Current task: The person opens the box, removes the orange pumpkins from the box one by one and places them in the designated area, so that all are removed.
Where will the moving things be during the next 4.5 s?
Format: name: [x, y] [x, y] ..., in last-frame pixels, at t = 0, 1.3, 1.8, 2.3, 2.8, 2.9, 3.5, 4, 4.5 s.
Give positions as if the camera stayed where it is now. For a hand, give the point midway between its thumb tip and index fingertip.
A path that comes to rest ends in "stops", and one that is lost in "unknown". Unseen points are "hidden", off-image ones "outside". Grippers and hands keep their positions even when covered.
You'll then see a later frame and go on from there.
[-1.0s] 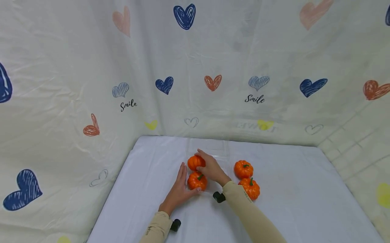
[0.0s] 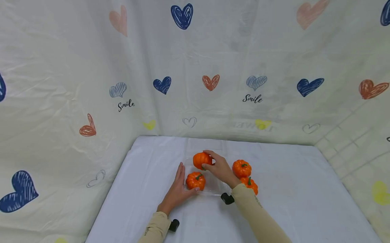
small orange pumpkin: [202, 161] [218, 156] [224, 153] [233, 153] [243, 153] [245, 153] [252, 154] [258, 156] [262, 159]
right hand: [207, 159] [225, 154] [231, 151] [241, 150] [253, 149] [254, 148] [263, 151] [270, 154] [274, 157]

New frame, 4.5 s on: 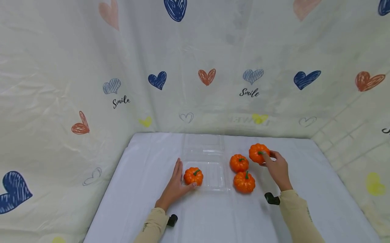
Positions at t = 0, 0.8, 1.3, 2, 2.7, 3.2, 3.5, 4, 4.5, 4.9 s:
small orange pumpkin: [259, 153] [261, 160] [259, 163] stops
right hand: [271, 151] [275, 159] [274, 163] [274, 166] [279, 156] [276, 150] [272, 147] [264, 144] [255, 143] [243, 146]

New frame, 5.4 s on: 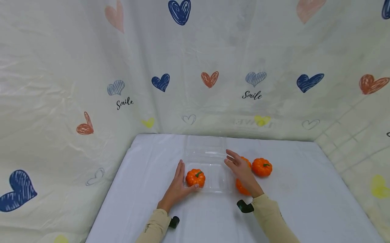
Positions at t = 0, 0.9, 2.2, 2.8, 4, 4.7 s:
small orange pumpkin: [196, 178] [196, 178] [196, 178] [196, 179] [204, 169] [211, 165]
right hand: [231, 154] [214, 165] [202, 175] [201, 178] [210, 167] [217, 163]

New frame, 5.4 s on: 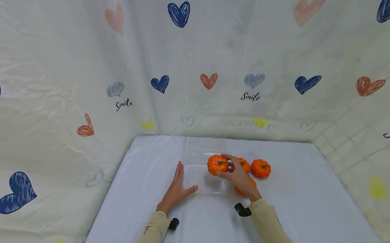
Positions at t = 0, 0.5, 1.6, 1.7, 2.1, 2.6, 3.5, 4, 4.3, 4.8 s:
small orange pumpkin: [218, 165] [223, 164] [237, 164] [239, 165] [247, 168] [255, 172] [266, 177] [269, 181] [270, 183] [269, 187]
right hand: [224, 164] [230, 163] [245, 163] [247, 163] [254, 166] [263, 170] [274, 175] [277, 179] [278, 182] [277, 185]

